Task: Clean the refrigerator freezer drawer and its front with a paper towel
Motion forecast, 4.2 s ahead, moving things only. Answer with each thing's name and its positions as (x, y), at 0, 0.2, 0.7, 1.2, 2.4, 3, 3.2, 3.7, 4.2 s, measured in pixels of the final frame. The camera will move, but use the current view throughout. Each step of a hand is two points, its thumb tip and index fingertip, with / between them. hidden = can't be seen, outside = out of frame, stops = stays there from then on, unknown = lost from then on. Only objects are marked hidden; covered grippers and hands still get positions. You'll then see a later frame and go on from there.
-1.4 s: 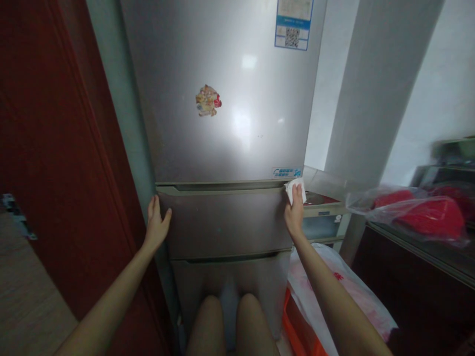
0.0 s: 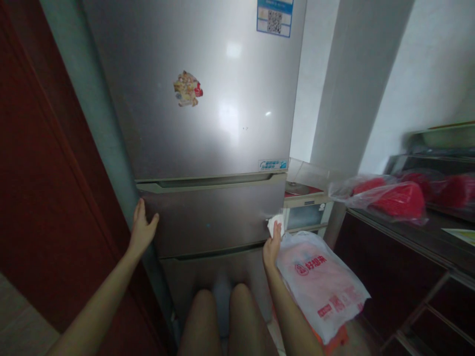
white folded paper towel: (275, 225) (273, 226) (275, 194) (276, 206) (239, 243) (232, 206) (264, 185) (269, 200) (281, 190)
left hand: (158, 213)/(142, 199) (157, 212)/(142, 198) (158, 214)/(142, 200) (156, 214)/(143, 200) (233, 252)/(243, 236) (223, 218)/(235, 201) (253, 191)/(272, 181) (269, 211)/(278, 206) (283, 199)/(292, 195)
right hand: (271, 240)/(276, 221) (267, 241)/(274, 223) (269, 214)/(273, 192) (268, 221)/(276, 205) (242, 241)/(237, 241) (276, 225)/(273, 218) (283, 219)/(283, 211) (278, 232)/(278, 221) (277, 232)/(278, 220)

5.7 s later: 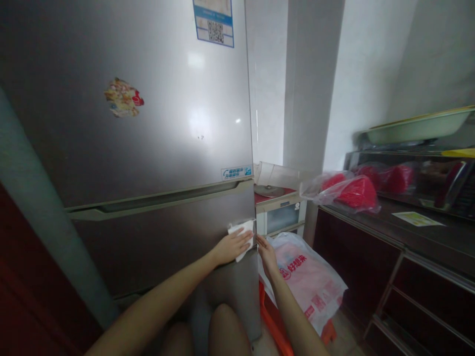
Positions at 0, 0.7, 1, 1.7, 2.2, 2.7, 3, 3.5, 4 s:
white folded paper towel: (241, 239) (241, 247) (241, 231) (233, 251) (229, 200) (228, 245) (224, 199) (229, 257) (216, 202)
left hand: (245, 248)/(250, 244) (245, 257)/(251, 254) (243, 243)/(250, 240) (237, 261)/(243, 259) (230, 210)/(241, 207) (230, 254)/(238, 252) (224, 209)/(237, 205) (232, 267)/(237, 264) (216, 211)/(227, 205)

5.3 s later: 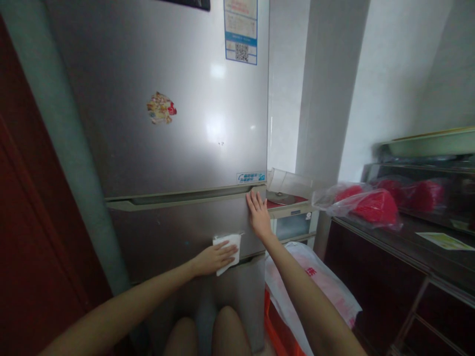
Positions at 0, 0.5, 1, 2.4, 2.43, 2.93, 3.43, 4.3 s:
white folded paper towel: (226, 252) (221, 220) (221, 232) (215, 246) (215, 254) (211, 214) (215, 271) (211, 271)
left hand: (227, 263)/(235, 260) (220, 230)/(231, 227) (220, 243)/(230, 241) (214, 257)/(225, 254) (214, 265)/(224, 262) (209, 226)/(222, 221) (212, 275)/(223, 277) (212, 280)/(217, 273)
right hand: (254, 212)/(247, 194) (253, 211)/(248, 194) (251, 212)/(248, 194) (240, 219)/(248, 195) stops

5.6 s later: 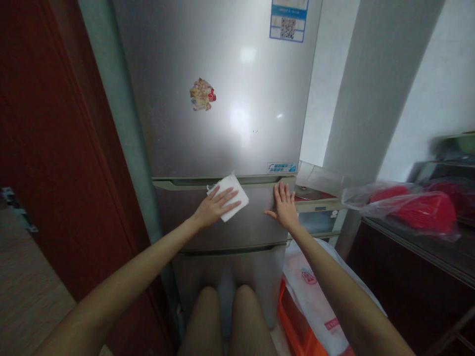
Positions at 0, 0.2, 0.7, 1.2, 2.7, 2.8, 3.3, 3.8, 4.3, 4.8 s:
white folded paper towel: (229, 197) (229, 208) (224, 249) (231, 216) (236, 198) (231, 186) (226, 251) (228, 198) (228, 239) (226, 261)
left hand: (227, 207)/(241, 203) (227, 209)/(239, 205) (224, 258)/(234, 257) (229, 226)/(241, 224) (235, 207)/(246, 203) (231, 196)/(242, 190) (225, 260)/(232, 260) (226, 208)/(238, 205) (221, 245)/(233, 240) (224, 254)/(227, 246)

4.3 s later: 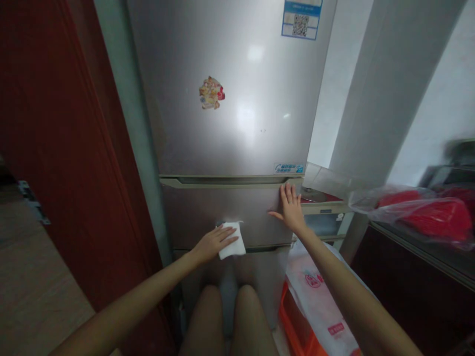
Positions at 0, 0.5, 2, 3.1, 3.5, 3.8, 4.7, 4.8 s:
white folded paper towel: (232, 239) (230, 261) (169, 198) (174, 204) (176, 231) (180, 224) (186, 220) (184, 208)
left hand: (225, 244)/(237, 241) (228, 254)/(231, 247) (184, 299)/(188, 295) (189, 296)/(191, 287) (156, 232)/(158, 225) (154, 213)/(162, 207) (157, 213)/(168, 208) (157, 213)/(168, 208)
right hand: (269, 209)/(282, 187) (232, 253)/(228, 238) (170, 206)/(163, 202) (174, 212)/(166, 208) (176, 241)/(169, 236) (181, 233)/(176, 230) (188, 228)/(182, 226) (188, 215)/(180, 213)

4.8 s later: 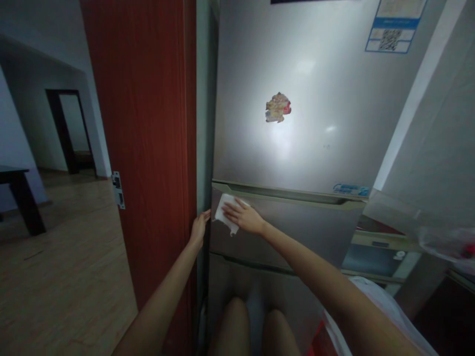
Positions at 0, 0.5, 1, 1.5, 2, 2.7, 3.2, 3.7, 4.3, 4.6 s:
white folded paper towel: (229, 213) (231, 254) (241, 197) (240, 249) (242, 223) (252, 204) (251, 261) (257, 224) (269, 209) (263, 234)
right hand: (232, 220)/(225, 217) (229, 261)/(225, 259) (243, 206)/(234, 200) (240, 256)/(236, 255) (244, 230)/(237, 225) (253, 213)/(245, 207) (252, 267)/(249, 266) (260, 232)/(251, 226) (271, 218)/(261, 211) (265, 243)/(256, 237)

